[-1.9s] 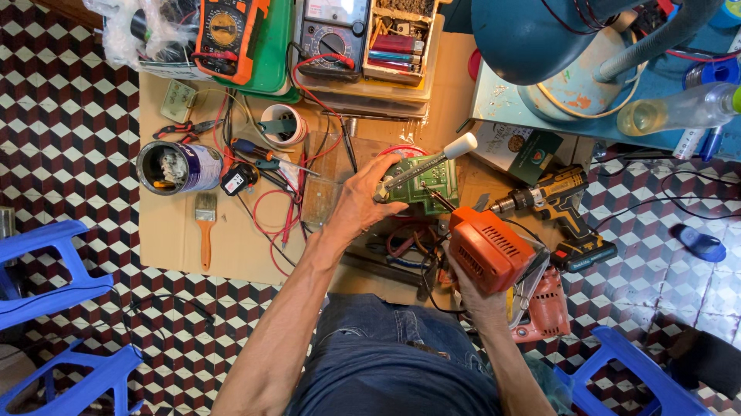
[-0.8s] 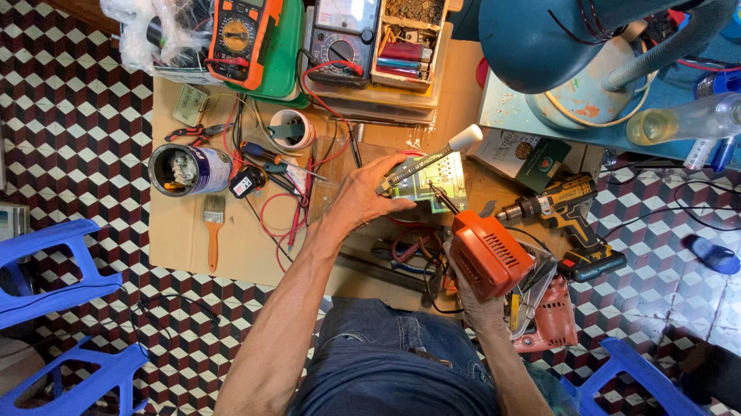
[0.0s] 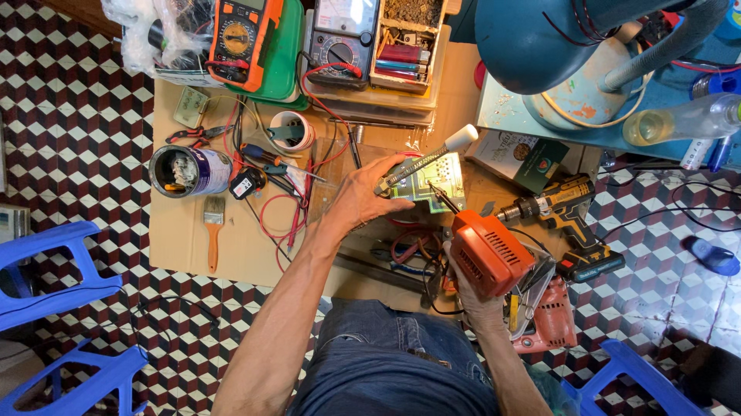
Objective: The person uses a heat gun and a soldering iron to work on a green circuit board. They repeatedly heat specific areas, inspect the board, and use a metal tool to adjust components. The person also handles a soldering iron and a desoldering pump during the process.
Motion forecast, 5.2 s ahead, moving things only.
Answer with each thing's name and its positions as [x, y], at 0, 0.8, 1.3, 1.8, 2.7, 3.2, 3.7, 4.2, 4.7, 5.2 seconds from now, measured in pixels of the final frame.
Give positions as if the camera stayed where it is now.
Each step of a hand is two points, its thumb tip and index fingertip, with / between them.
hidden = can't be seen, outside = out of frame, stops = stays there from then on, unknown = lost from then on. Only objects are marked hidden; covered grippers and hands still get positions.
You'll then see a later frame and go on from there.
green circuit board: [430, 181] [429, 181] [430, 182] [423, 199] stops
orange soldering gun: [489, 253] [487, 251] [497, 250] [495, 243] stops
grey-green desoldering pump with white cap: [396, 179] [395, 180] [396, 180] [394, 194] stops
left hand: [410, 208]/[410, 154] [409, 208]/[409, 154] [409, 208]/[409, 154] [407, 220]/[401, 168] stops
right hand: [449, 251]/[466, 238] [445, 253]/[457, 242] [450, 255]/[452, 247] [450, 245]/[451, 247] [451, 246]/[453, 244] [450, 245]/[452, 244] [450, 246]/[453, 243] [450, 247]/[452, 243] [452, 244]/[456, 239] [453, 245]/[457, 239]

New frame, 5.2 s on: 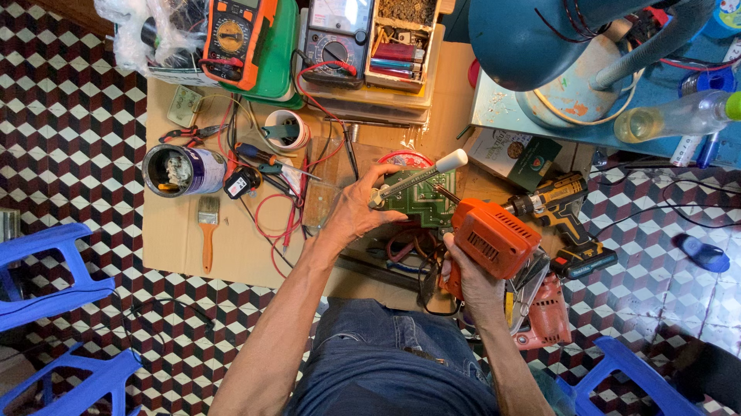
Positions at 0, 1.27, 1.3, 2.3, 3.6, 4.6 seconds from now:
orange soldering gun: [493, 239] [494, 240] [493, 240] [493, 239] [495, 237] [577, 300]
grey-green desoldering pump with white cap: [388, 192] [298, 145] [299, 142] [334, 132] [373, 122] [270, 128]
left hand: [405, 220]/[397, 170] [337, 130]/[332, 126] [337, 129]/[335, 124] [380, 117]/[364, 115] [424, 121]/[407, 116] [299, 112]/[281, 102]
right hand: [449, 244]/[453, 239] [449, 244]/[452, 239] [449, 244]/[451, 239] [448, 244]/[451, 239] [450, 240]/[454, 238] [521, 280]/[519, 274]

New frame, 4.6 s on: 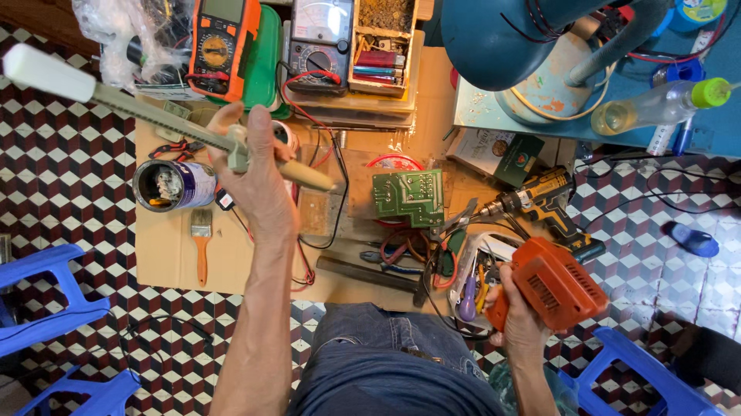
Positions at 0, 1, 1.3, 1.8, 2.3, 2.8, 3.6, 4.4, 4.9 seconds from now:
green circuit board: [409, 196] [409, 196] [411, 189] [411, 192] [412, 193] [405, 192] [418, 166] [426, 180] [417, 182]
orange soldering gun: [553, 283] [511, 259] [501, 257] [499, 259] [498, 257] [504, 259] stops
grey-green desoldering pump with white cap: [220, 142] [323, 169] stops
left hand: [258, 123]/[242, 115] [361, 191]/[345, 163] [400, 217]/[398, 165] [398, 213]/[403, 173] [398, 216]/[402, 172] [387, 216]/[386, 167] [409, 197]/[426, 162] [416, 183]/[413, 160] [416, 180]/[406, 164]
right hand: [502, 269]/[500, 263] [509, 281]/[542, 268] [502, 281]/[530, 264] [500, 278]/[533, 262] [501, 276]/[537, 266] [433, 186]/[426, 181] [448, 163]/[438, 161] [461, 139]/[443, 124] [433, 190]/[427, 169]

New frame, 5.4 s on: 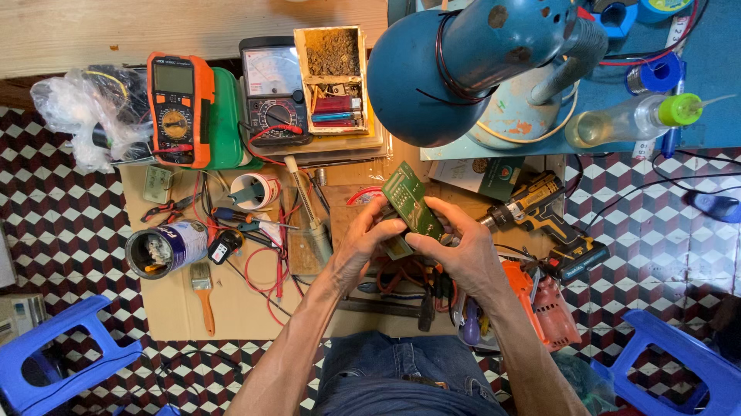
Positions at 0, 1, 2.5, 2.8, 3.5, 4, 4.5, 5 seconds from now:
green circuit board: [412, 206] [382, 204] [365, 214] [372, 221] [379, 234] [389, 236] stops
grey-green desoldering pump with white cap: [314, 220] [314, 220] [314, 220] [314, 220] [314, 220] [331, 233] [308, 218] [349, 348]
left hand: [397, 224]/[404, 197] [369, 227]/[384, 196] [362, 241]/[368, 198] [360, 236]/[377, 209] [356, 237]/[367, 211] [338, 201]/[318, 198] [315, 214]/[308, 208] [361, 371]/[364, 371]
right hand: [414, 243]/[427, 205] [381, 250]/[415, 200] [374, 256]/[396, 209] [376, 257]/[408, 207] [373, 253]/[407, 224] [499, 308]/[539, 282] [472, 327]/[471, 308] [407, 392]/[409, 356]

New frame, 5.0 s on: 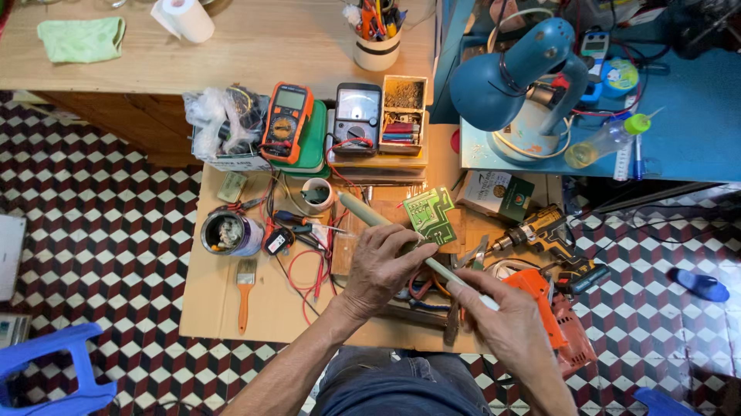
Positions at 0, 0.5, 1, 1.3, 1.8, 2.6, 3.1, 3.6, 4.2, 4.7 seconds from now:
grey-green desoldering pump with white cap: [417, 248] [407, 276] [384, 276] [375, 259] [379, 264] [465, 313] [461, 299] [524, 228] [548, 187] [549, 187]
left hand: [423, 265]/[435, 243] [347, 192]/[367, 182] [361, 211]/[368, 214] [360, 206]/[363, 215] [352, 200]/[359, 206] [474, 271]/[489, 250] [470, 244]/[470, 238] [512, 178]/[508, 173] [495, 132]/[497, 138] [496, 129]/[494, 133]
right hand: [456, 284]/[453, 275] [435, 344]/[446, 324] [368, 300]/[400, 265] [364, 277]/[384, 257] [378, 274]/[393, 263] [457, 334]/[457, 324] [455, 333]/[467, 323] [504, 231]/[518, 209] [520, 181]/[532, 160] [520, 177]/[530, 158]

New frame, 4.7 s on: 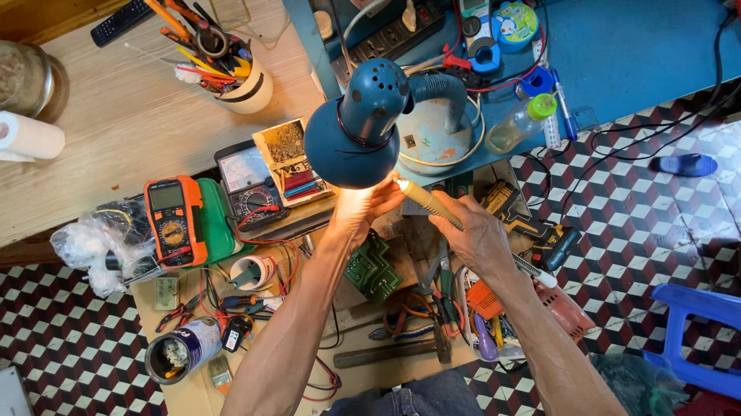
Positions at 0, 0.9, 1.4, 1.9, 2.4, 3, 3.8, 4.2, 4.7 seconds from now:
grey-green desoldering pump with white cap: [465, 226] [472, 231] [475, 235] [472, 243] [476, 243] [464, 245] [456, 269] [429, 301] [317, 383]
left hand: [387, 174]/[391, 171] [377, 170]/[379, 166] [377, 174]/[380, 174] [397, 183]/[390, 172] [368, 179]/[359, 180] [397, 203]/[397, 195] [416, 247]/[419, 236] [365, 253]/[378, 254] outside/[311, 359]
right hand: [434, 222]/[436, 193] [435, 220]/[443, 195] [437, 221]/[444, 197] [432, 226]/[438, 202] [433, 222]/[447, 218] [430, 235]/[440, 215] [445, 280]/[449, 247] [411, 310]/[415, 277] [375, 362]/[365, 344]

